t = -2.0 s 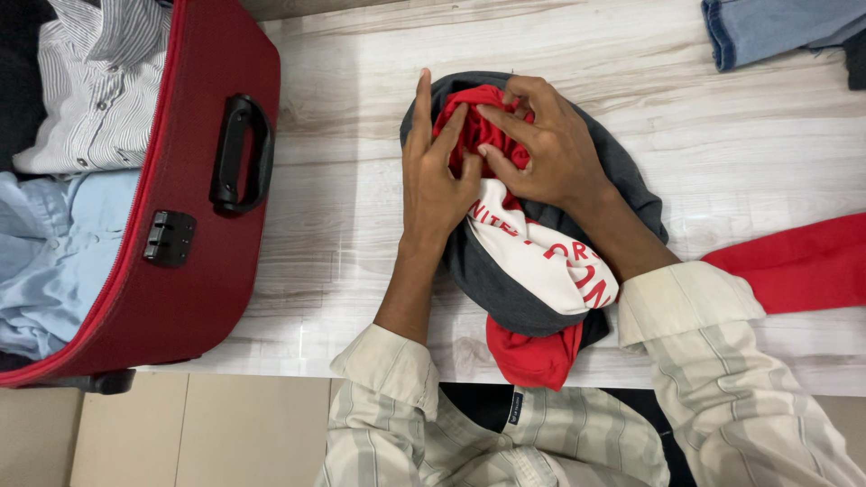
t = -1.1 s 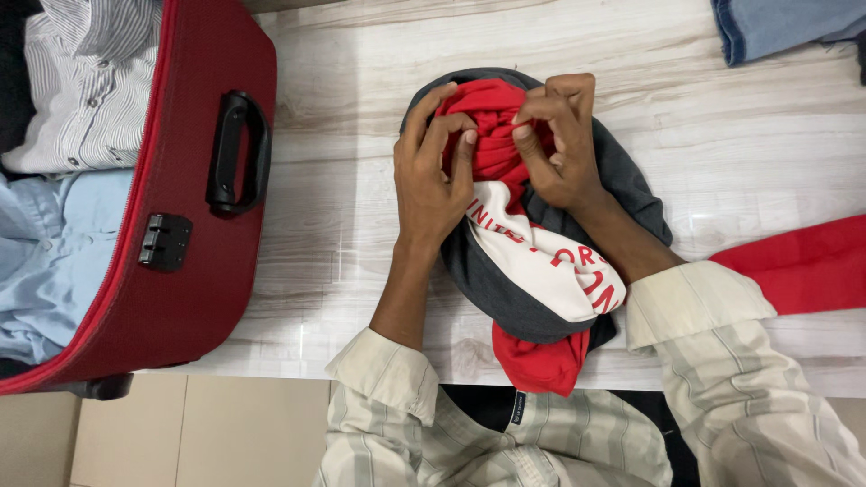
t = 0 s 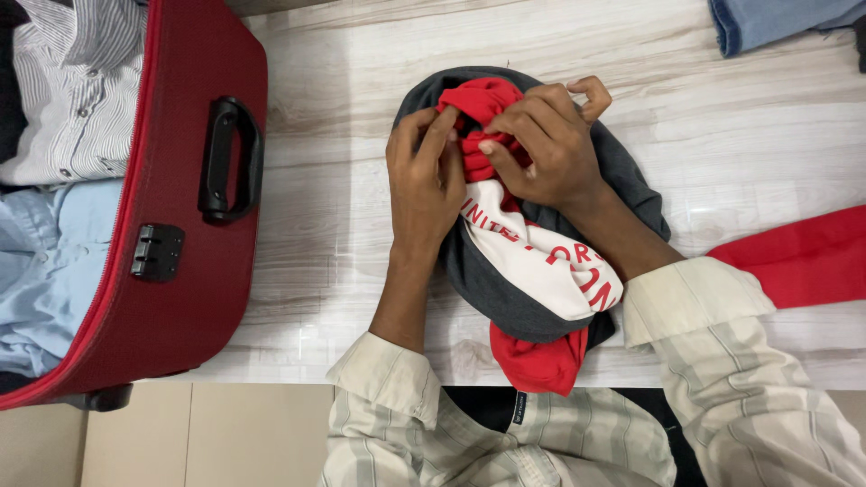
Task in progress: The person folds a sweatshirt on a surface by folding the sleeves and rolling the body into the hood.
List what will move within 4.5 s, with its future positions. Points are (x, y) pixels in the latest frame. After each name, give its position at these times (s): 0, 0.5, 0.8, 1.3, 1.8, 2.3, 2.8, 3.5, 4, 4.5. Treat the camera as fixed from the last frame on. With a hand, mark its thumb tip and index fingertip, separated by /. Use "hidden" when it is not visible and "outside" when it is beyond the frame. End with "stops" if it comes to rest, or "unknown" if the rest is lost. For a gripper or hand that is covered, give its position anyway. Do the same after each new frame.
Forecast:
left hand: (455, 135)/(455, 112) (466, 135)/(463, 127) (442, 130)/(454, 134) (455, 145)/(467, 119) (452, 156)/(464, 125) (463, 162)/(464, 153) (451, 147)/(457, 145) (452, 136)/(451, 130) (442, 130)/(457, 118) (448, 136)/(444, 130)
right hand: (477, 146)/(492, 132) (506, 136)/(483, 118) (511, 134)/(488, 116) (486, 148)/(491, 130) (508, 142)/(485, 134) (511, 143)/(488, 135) (512, 144)/(493, 128) (477, 156)/(481, 137) (513, 146)/(512, 134) (538, 135)/(530, 124)

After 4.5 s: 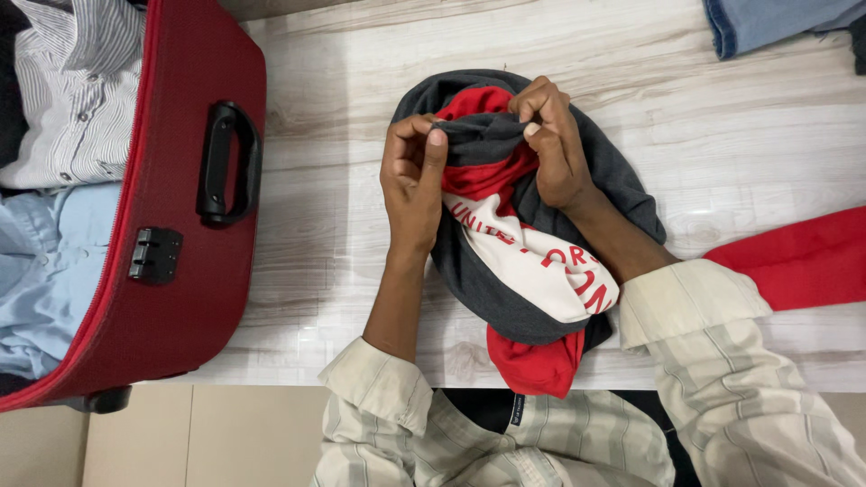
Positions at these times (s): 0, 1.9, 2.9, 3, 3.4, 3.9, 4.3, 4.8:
red, white and dark grey hooded sweatshirt: (525, 233) (564, 208) (516, 182) (520, 175) (538, 138) (569, 139) (586, 129) (585, 141)
left hand: (444, 136)/(440, 129) (494, 162)/(468, 115) (503, 304)/(420, 234) (495, 306)/(429, 237) (454, 291)/(421, 257) (526, 318)/(527, 285) (609, 331)/(555, 215) (582, 248)/(605, 193)
right hand: (533, 134)/(526, 123) (800, 78)/(816, 31) (665, 134)/(659, 121) (643, 159)/(642, 145) (616, 163)/(617, 139) (655, 241)/(670, 195) (664, 184)/(666, 176) (656, 219)/(688, 177)

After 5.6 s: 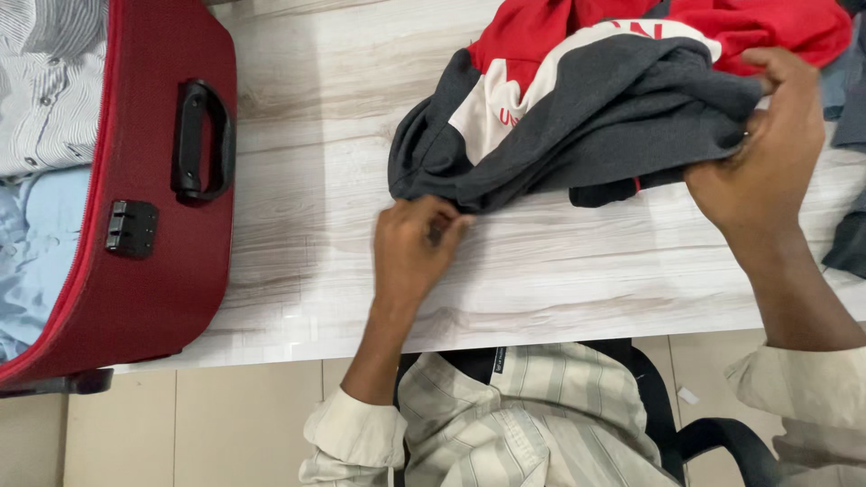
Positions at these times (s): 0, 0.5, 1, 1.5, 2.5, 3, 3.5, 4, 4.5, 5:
red, white and dark grey hooded sweatshirt: (589, 95) (585, 85) (558, 67) (532, 168) (453, 147) (424, 134) (463, 136) (452, 131) (443, 117) (445, 104)
left hand: (471, 225)/(451, 208) (489, 148)/(463, 136) (333, 38)/(331, 73) (347, 146)/(335, 131) (453, 252)/(414, 262) (264, 267)/(268, 229) (328, 262)/(316, 199) (349, 130)/(341, 128) (338, 86)/(333, 89) (325, 80)/(319, 78)
right hand: (691, 131)/(748, 86) (581, 188)/(615, 108) (729, 94)/outside (590, 371)/(559, 350) (576, 221)/(566, 173) unknown

